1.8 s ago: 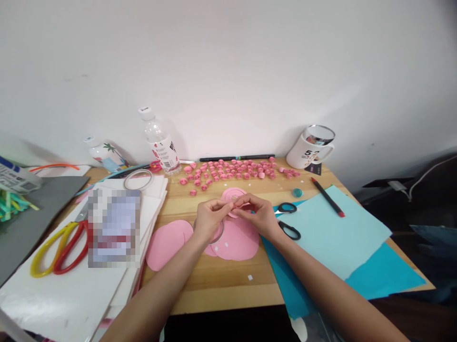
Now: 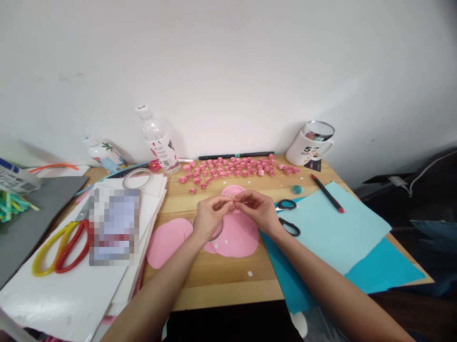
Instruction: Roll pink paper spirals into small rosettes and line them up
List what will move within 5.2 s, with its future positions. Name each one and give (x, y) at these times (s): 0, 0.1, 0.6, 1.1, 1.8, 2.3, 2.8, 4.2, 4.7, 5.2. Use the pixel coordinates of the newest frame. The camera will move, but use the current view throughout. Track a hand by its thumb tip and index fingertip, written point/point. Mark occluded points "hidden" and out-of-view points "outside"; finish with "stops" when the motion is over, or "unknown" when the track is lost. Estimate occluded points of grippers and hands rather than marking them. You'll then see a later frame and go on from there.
small pink paper rosette: (233, 201) (234, 201) (234, 203) (234, 203) (236, 202) (235, 201) (234, 202) (218, 190) (209, 186) (206, 186)
thin roll of white tape: (214, 228) (214, 228) (199, 224) (199, 222) (201, 221) (201, 222) (200, 222) (223, 204) (217, 205) (218, 205)
left hand: (237, 204)/(235, 203) (237, 204)/(235, 203) (234, 208)/(234, 200) (235, 209)/(237, 202) (235, 208)/(237, 196) (238, 205)/(236, 199) (235, 205)/(235, 197) (219, 192)/(220, 186) (207, 192)/(208, 183) (206, 191)/(207, 182)
right hand: (235, 205)/(237, 200) (235, 205)/(237, 200) (237, 206)/(236, 202) (238, 208)/(236, 205) (238, 204)/(241, 201) (238, 203)/(240, 202) (237, 206)/(239, 205) (234, 207)/(232, 198) (235, 216)/(224, 211) (295, 224)/(277, 210)

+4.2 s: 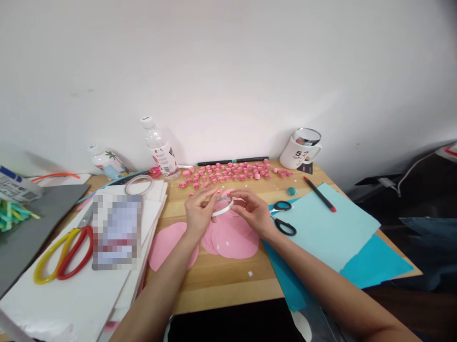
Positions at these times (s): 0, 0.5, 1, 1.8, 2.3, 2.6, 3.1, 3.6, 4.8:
small pink paper rosette: (218, 193) (209, 189) (206, 189) (203, 188) (202, 188) (204, 187) (205, 187) (218, 194) (235, 204)
thin roll of white tape: (222, 206) (218, 206) (219, 205) (218, 204) (215, 204) (216, 203) (217, 205) (225, 213) (227, 224)
black and teal scissors: (281, 216) (281, 216) (277, 217) (266, 228) (233, 221) (233, 222) (238, 223) (280, 217) (283, 213)
left hand: (218, 194)/(219, 189) (207, 194)/(208, 186) (206, 193)/(206, 186) (203, 192)/(200, 184) (202, 191)/(199, 184) (203, 191)/(199, 184) (205, 192)/(202, 185) (217, 198)/(220, 191) (235, 208)/(237, 204)
right hand: (233, 208)/(231, 200) (234, 216)/(224, 212) (291, 224)/(274, 211) (259, 234)/(255, 207) (228, 231)/(229, 214) (227, 228)/(229, 218) (233, 229)/(235, 224) (289, 218)/(276, 208) (265, 214)/(267, 221)

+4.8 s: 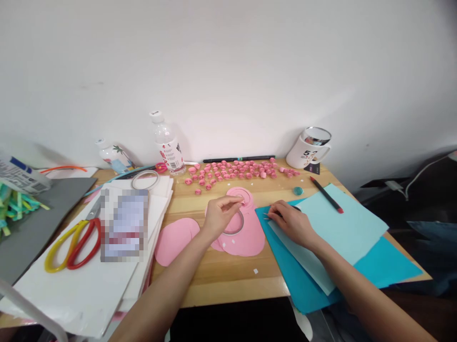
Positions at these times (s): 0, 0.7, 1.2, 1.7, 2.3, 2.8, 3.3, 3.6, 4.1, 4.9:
small pink paper rosette: (242, 200) (246, 206) (246, 210) (242, 203) stops
right hand: (271, 212)/(273, 218) (249, 210)/(252, 216) (250, 211)/(251, 216) (243, 203)/(248, 196) (245, 199)/(250, 199) (244, 199)/(243, 204) (244, 199)/(243, 205) (244, 200)/(242, 205) stops

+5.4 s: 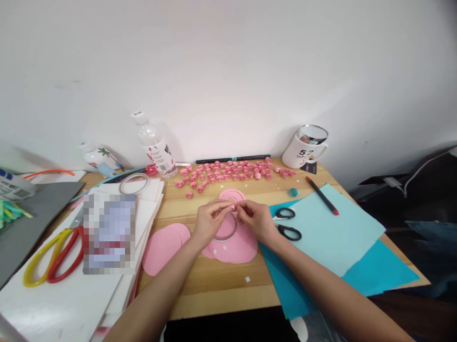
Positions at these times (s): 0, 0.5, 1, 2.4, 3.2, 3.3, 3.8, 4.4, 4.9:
small pink paper rosette: (233, 207) (235, 208) (234, 208) (234, 207) (224, 201) (228, 201) (231, 204) stops

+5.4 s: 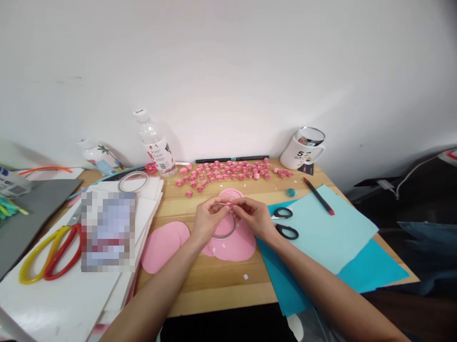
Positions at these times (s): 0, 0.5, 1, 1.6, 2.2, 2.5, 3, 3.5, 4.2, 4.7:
small pink paper rosette: (230, 205) (230, 206) (230, 207) (232, 207) (230, 205) (228, 205) (225, 204) (235, 198) (252, 178) (251, 181)
left hand: (233, 207)/(230, 203) (231, 209)/(230, 195) (233, 214)/(235, 195) (230, 212)/(233, 194) (229, 210)/(230, 195) (228, 205)/(227, 202) (220, 194)/(229, 203) (225, 200)/(231, 204) (221, 206)/(229, 201) (215, 209)/(226, 198)
right hand: (233, 207)/(231, 206) (234, 206)/(230, 204) (233, 207)/(226, 205) (234, 205)/(224, 203) (235, 204)/(226, 201) (232, 211)/(232, 203) (233, 211)/(227, 208) (239, 202)/(234, 202) (252, 179)/(253, 181) (253, 185)/(253, 184)

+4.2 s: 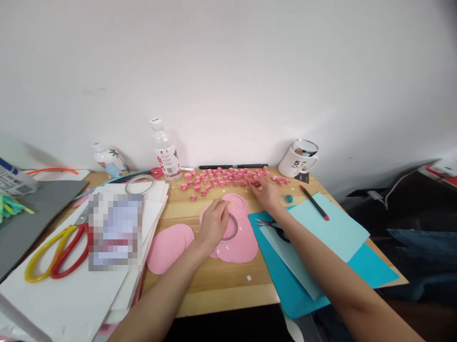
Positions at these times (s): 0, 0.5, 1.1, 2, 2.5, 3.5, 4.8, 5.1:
pink paper spiral: (235, 203) (235, 203) (235, 203) (234, 198) (231, 201) (238, 202) (234, 213) (235, 212)
left hand: (225, 209)/(233, 204) (219, 212)/(230, 202) (221, 213)/(228, 205) (215, 215)/(226, 214) (228, 202)/(222, 192) (229, 210)/(239, 199) (230, 202)/(231, 204) (231, 203)/(232, 204)
right hand: (253, 184)/(254, 187) (254, 190)/(254, 190) (244, 203)/(239, 203) (237, 211)/(239, 211) (238, 214)/(237, 209) (245, 201)/(240, 195) (242, 204)/(240, 201) (242, 206)/(238, 204)

